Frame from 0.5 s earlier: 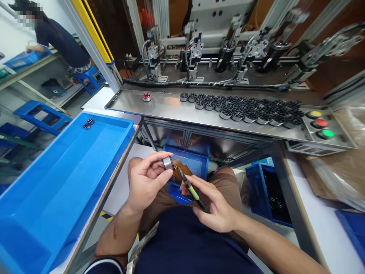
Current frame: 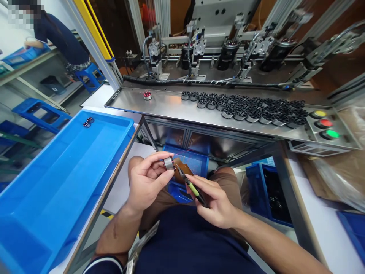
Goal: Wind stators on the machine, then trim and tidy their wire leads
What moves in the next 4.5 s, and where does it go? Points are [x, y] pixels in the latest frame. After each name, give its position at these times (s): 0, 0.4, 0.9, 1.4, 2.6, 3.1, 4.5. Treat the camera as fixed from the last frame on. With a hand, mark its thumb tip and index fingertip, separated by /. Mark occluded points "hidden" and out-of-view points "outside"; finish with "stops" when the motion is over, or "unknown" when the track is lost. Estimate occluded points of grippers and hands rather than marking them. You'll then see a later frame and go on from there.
green and black wire cutters: [192, 187] [189, 190] [188, 185] [188, 184] [195, 193] [193, 191] [167, 101]
stator with red windings: [169, 164] [166, 167] [167, 168] [170, 170] [167, 170] [166, 168] [127, 174]
left hand: [173, 172]/[169, 153] [166, 169]/[169, 161] [168, 173]/[170, 163] [169, 175]/[172, 166] [166, 176]/[161, 161] [164, 175]/[159, 159] [124, 174]/[122, 160]
right hand: [196, 197]/[182, 175] [194, 201]/[179, 175] [193, 195]/[179, 172] [191, 192]/[179, 169] [205, 219]/[184, 181] [203, 216]/[182, 182] [171, 112]/[168, 99]

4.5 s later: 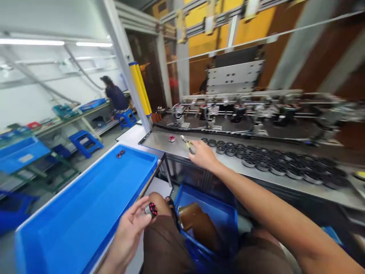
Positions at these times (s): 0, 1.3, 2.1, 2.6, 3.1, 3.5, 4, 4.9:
green and black wire cutters: [189, 146] [182, 144] [184, 143] stops
stator with red windings: [151, 210] [116, 158] stops
stator with red windings: [172, 139] [172, 139] [156, 139] [191, 206] [202, 217] [202, 218] [200, 212] [205, 220]
left hand: [148, 210]/[146, 194] [147, 141]/[146, 137] [164, 140]/[158, 134] [194, 214]/[180, 187] [206, 229]/[192, 192] [210, 233]/[193, 188] [209, 223]/[194, 184] [213, 236]/[199, 191]
right hand: [193, 155]/[190, 144] [180, 147]/[184, 144] [179, 143]/[182, 139] [206, 215]/[204, 215] [211, 227]/[216, 234] [242, 271]/[234, 263] [208, 247]/[200, 245] [217, 232]/[229, 247]

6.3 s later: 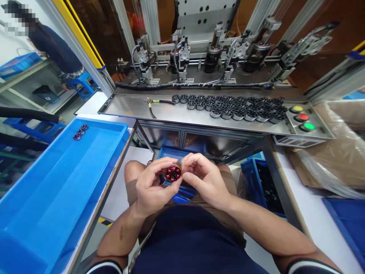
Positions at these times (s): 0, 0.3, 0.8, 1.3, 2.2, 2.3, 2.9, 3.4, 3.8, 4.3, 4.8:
stator with red windings: [173, 174] [168, 173] [167, 172] [165, 173] [166, 176] [165, 176] [172, 183] [171, 181] [172, 179] [177, 165] [176, 177]
left hand: [181, 177]/[174, 162] [175, 176]/[168, 161] [173, 175]/[168, 159] [173, 177]/[166, 161] [173, 181]/[168, 162] [173, 179]/[168, 162] [178, 197]/[180, 174] [184, 191]/[170, 167] [184, 198]/[167, 162] [165, 178]/[178, 159] [169, 189]/[174, 168]
right hand: [182, 172]/[186, 171] [183, 159]/[182, 167] [182, 158]/[182, 164] [179, 172]/[180, 176] [181, 176]/[178, 182] [181, 184]/[177, 189] [179, 204]/[171, 197] [185, 184]/[180, 186] [184, 175]/[182, 183] [189, 165]/[187, 173] [187, 171]/[186, 178]

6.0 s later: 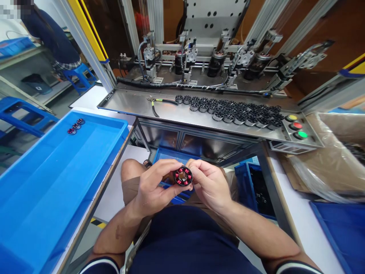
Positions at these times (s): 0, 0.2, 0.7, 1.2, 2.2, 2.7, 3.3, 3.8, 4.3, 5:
stator with red windings: [183, 177] [183, 178] [184, 174] [187, 177] [188, 184] [179, 176] [184, 174] [187, 175] [190, 170] [180, 158]
left hand: [186, 185]/[183, 165] [186, 186]/[184, 166] [184, 189]/[183, 174] [187, 181]/[189, 173] [174, 166]/[193, 189] [162, 157]/[189, 177] [169, 153]/[194, 177] [166, 151]/[187, 157] [190, 180]/[185, 156] [179, 170]/[173, 158]
right hand: [191, 166]/[189, 175] [190, 166]/[190, 176] [194, 166]/[194, 175] [195, 186]/[201, 166] unknown

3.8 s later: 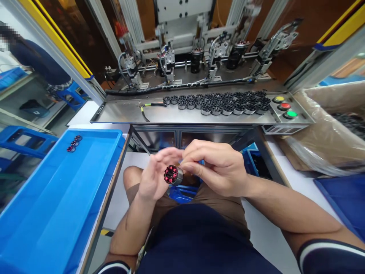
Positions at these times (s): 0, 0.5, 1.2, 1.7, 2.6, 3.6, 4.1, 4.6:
green and black wire cutters: [146, 108] [146, 108] [146, 108] [146, 108] [146, 108] [146, 108] [144, 110] [170, 111]
stator with red windings: [173, 175] [176, 170] [166, 160] [177, 169] [175, 169] [152, 169] [136, 167] [135, 169]
left hand: [152, 155]/[174, 157] [177, 180]/[171, 157] [166, 172]/[160, 161] [178, 180]/[172, 154] [178, 176]/[175, 161] [156, 177]/[152, 162] [136, 167]/[135, 161] [142, 174]/[135, 159]
right hand: [182, 163]/[184, 174] [186, 153]/[188, 165] [178, 163]/[172, 175] [178, 172]/[176, 161] [194, 157]/[196, 168] [153, 122]/[154, 117] [143, 118]/[151, 106] [172, 110]/[163, 116]

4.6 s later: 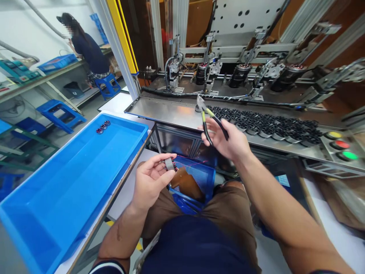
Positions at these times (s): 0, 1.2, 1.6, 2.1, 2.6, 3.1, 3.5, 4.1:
green and black wire cutters: [208, 118] [214, 193] [213, 194] [212, 190] [213, 191] [223, 189] [227, 201] [221, 198]
stator with red windings: [170, 164] [194, 167] [195, 170] [195, 173] [197, 176] [192, 173] stops
left hand: [176, 172]/[172, 155] [200, 175]/[196, 159] [193, 172]/[196, 162] [194, 175]/[198, 165] [195, 179]/[200, 169] [194, 179]/[196, 164] [191, 178]/[199, 167] [189, 181]/[195, 167]
right hand: [213, 118]/[197, 121] [206, 199]/[205, 177] [208, 202]/[204, 178] [209, 196]/[202, 175] [209, 197]/[202, 174] [223, 199]/[210, 173] [236, 227]/[212, 190] [221, 217]/[201, 186]

